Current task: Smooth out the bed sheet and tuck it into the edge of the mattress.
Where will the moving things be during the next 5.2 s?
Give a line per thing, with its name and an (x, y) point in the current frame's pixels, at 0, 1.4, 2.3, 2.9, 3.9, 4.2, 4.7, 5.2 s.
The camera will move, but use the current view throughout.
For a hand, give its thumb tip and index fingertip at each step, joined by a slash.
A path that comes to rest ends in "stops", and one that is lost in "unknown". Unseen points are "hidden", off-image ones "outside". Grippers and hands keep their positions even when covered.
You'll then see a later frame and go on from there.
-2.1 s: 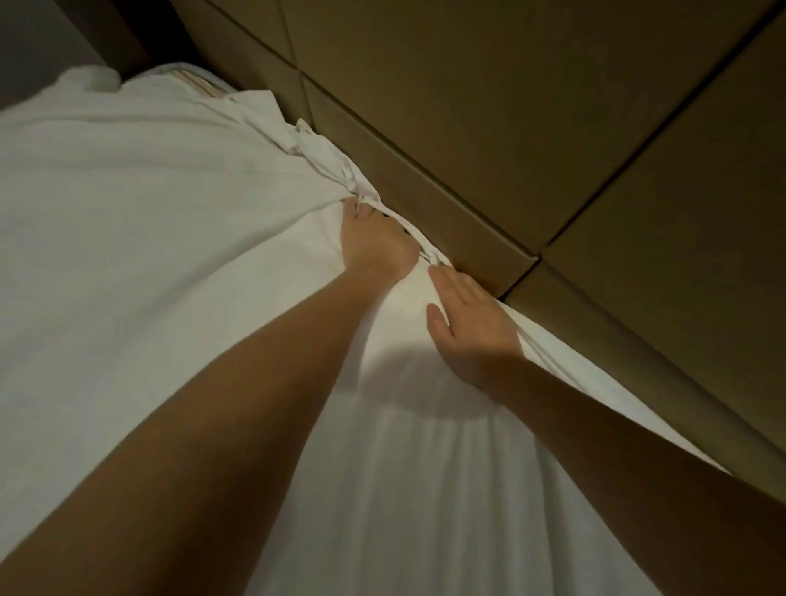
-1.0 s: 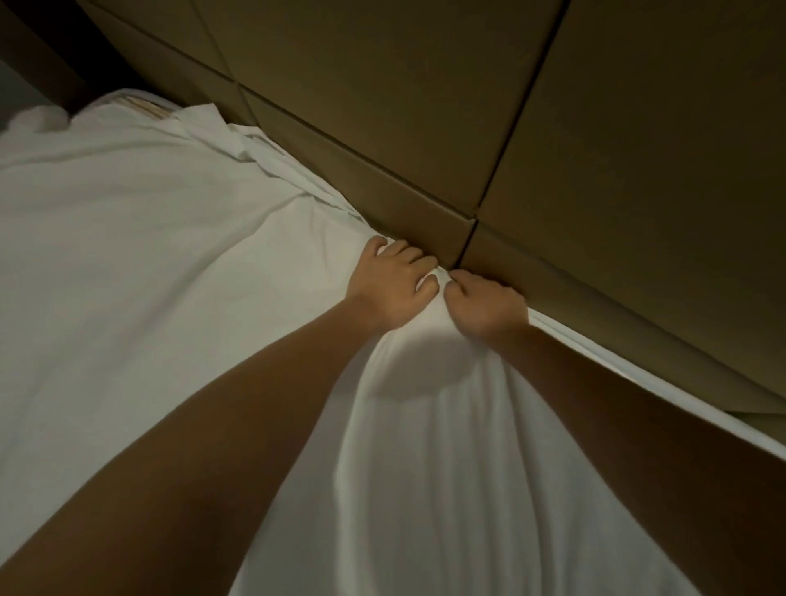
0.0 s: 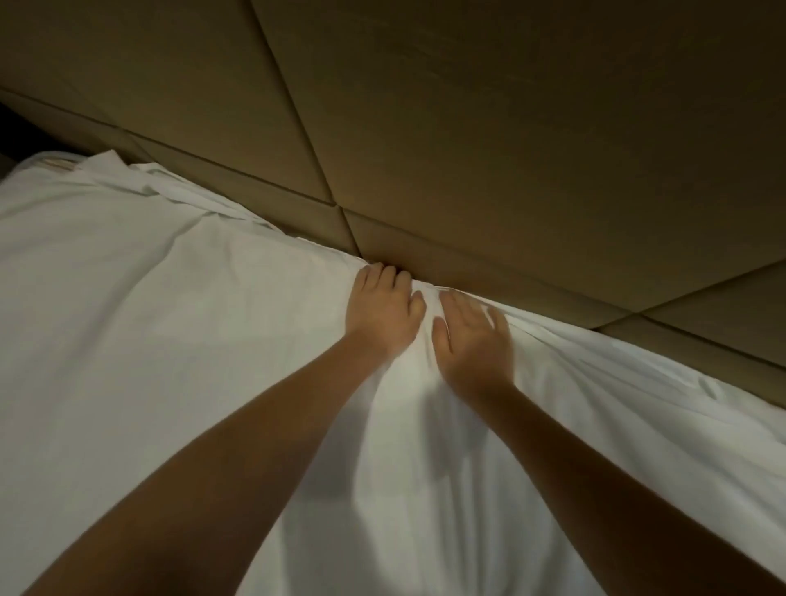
white bed sheet: (233, 356) (425, 398) (559, 454) (616, 495) (535, 459) (477, 429) (334, 382) (267, 406)
left hand: (416, 294)/(398, 297) (634, 404)/(605, 368) outside/(771, 427) outside/(753, 438) (712, 403)/(681, 381) (698, 388)/(687, 384) (556, 335)/(558, 336) (288, 265)/(281, 236)
right hand: (440, 320)/(443, 308) (671, 419)/(660, 396) outside outside outside/(738, 423) (743, 444)/(705, 394) (557, 373)/(559, 347) (309, 304)/(313, 265)

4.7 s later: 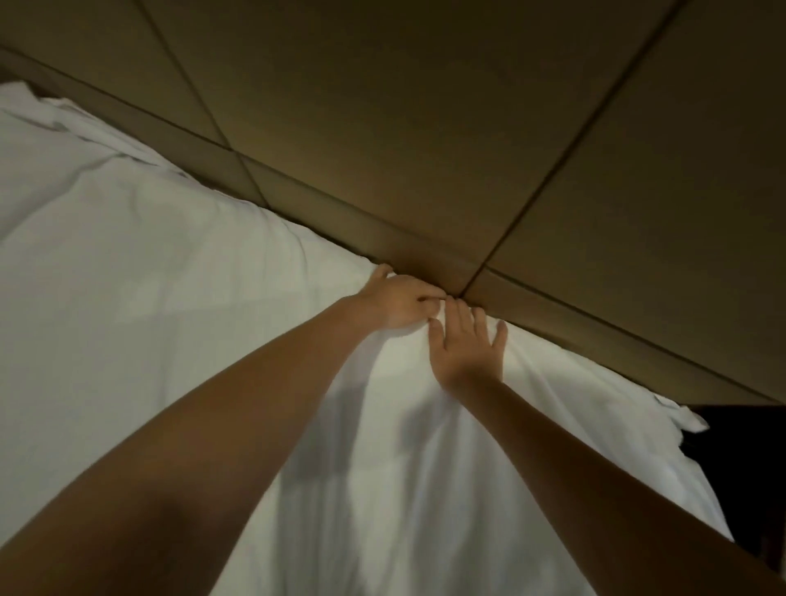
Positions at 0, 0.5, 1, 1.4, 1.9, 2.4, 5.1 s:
white bed sheet: (227, 320) (166, 345) (110, 302) (104, 271) outside outside outside
left hand: (439, 293)/(447, 298) (199, 211)/(199, 185) (119, 169)/(133, 149) (133, 161)/(144, 154) (104, 148)/(111, 152) (108, 155)/(103, 138) outside
right hand: (432, 323)/(449, 309) (214, 248)/(224, 213) (183, 210)/(205, 183) (160, 207)/(180, 187) (82, 165)/(120, 157) (85, 161)/(125, 156) (16, 158)/(30, 119)

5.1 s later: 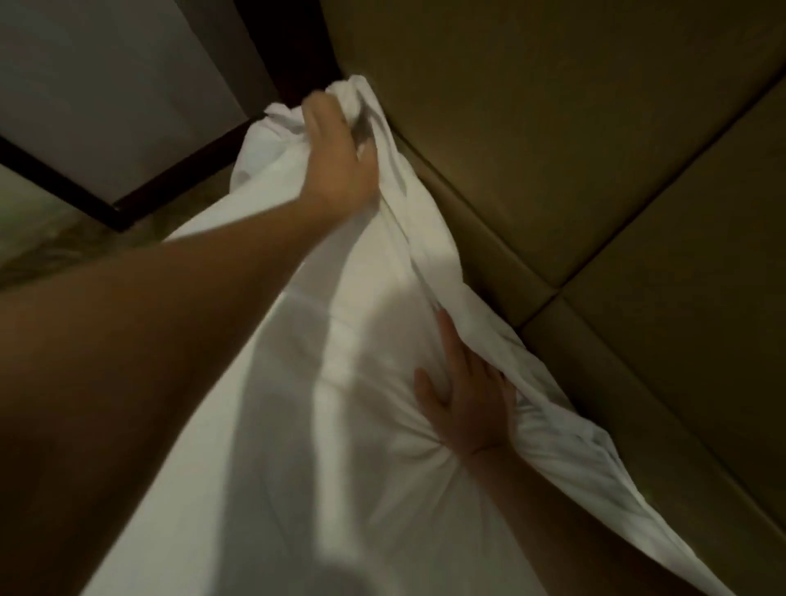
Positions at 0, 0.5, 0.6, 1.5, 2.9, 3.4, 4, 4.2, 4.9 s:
white bed sheet: (319, 393) (358, 379) (363, 378) (252, 364) (282, 363) (292, 463) (374, 499) (376, 489) (423, 575)
left hand: (358, 125)/(327, 105) (392, 203)/(375, 177) (388, 204)/(372, 178) (452, 259)/(432, 237) (495, 297)/(467, 310) (568, 402)/(539, 391) (652, 496)/(599, 483) (655, 475)/(616, 469) outside/(725, 584)
right hand: (416, 360)/(448, 303) (416, 364)/(445, 306) (417, 366)/(443, 309) (433, 354)/(459, 306) (498, 346)/(495, 335) (558, 433)/(545, 427) (653, 562)/(639, 502) (657, 540)/(641, 545) outside

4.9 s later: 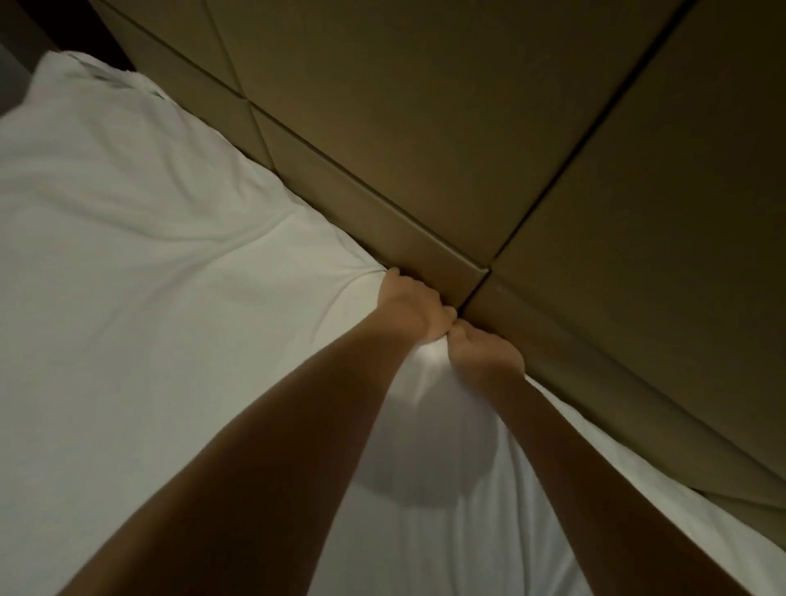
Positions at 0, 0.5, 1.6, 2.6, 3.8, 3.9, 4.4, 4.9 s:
white bed sheet: (215, 344) (291, 402) (493, 553) (563, 556) outside outside outside (518, 561)
left hand: (459, 297)/(435, 307) (533, 352)/(490, 354) outside/(742, 580) (785, 581)/(746, 582) outside/(752, 575) outside/(753, 573) outside/(770, 591) (656, 460)/(605, 461)
right hand: (466, 332)/(455, 359) (559, 379)/(546, 400) (784, 592)/(758, 588) outside outside outside outside (694, 489)/(666, 480)

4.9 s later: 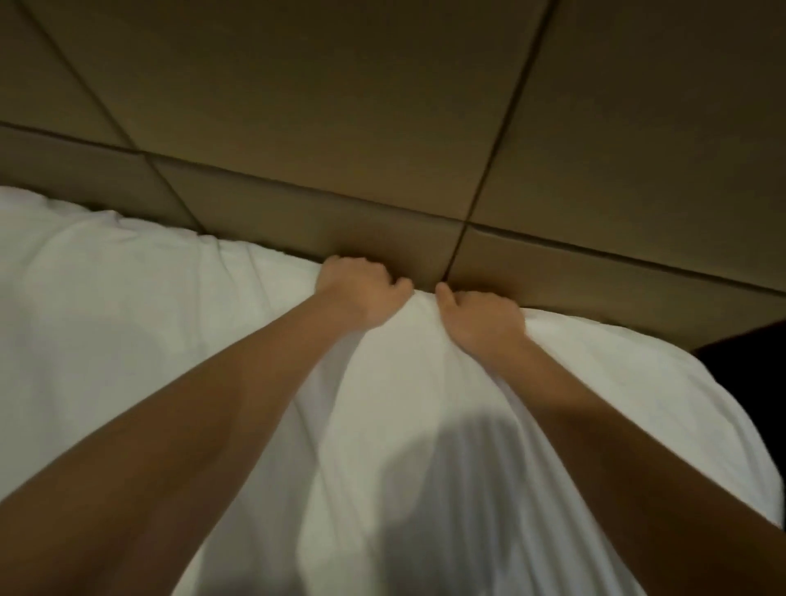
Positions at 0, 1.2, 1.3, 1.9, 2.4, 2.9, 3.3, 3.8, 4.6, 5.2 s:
white bed sheet: (338, 418) outside outside outside outside outside outside outside outside outside
left hand: (405, 273)/(382, 300) (55, 190)/(65, 218) outside/(16, 198) outside outside outside outside outside outside (6, 182)/(49, 210)
right hand: (443, 283)/(444, 297) (78, 223)/(106, 238) (82, 227)/(111, 244) outside outside outside outside outside outside (48, 245)/(89, 248)

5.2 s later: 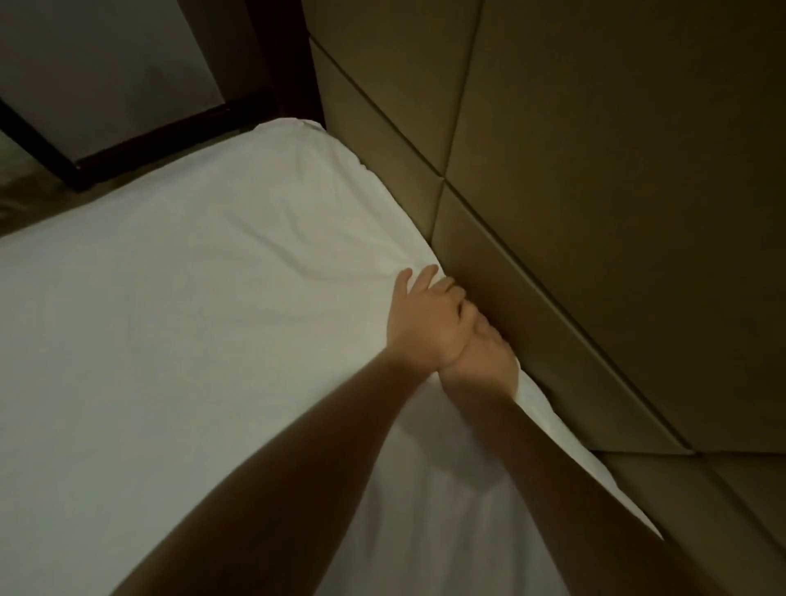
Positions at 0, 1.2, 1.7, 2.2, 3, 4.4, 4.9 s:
white bed sheet: (221, 362) (356, 565) outside outside outside outside outside
left hand: (472, 300)/(461, 311) outside/(656, 549) outside outside outside outside outside
right hand: (441, 343)/(452, 343) outside/(696, 573) outside outside outside outside outside

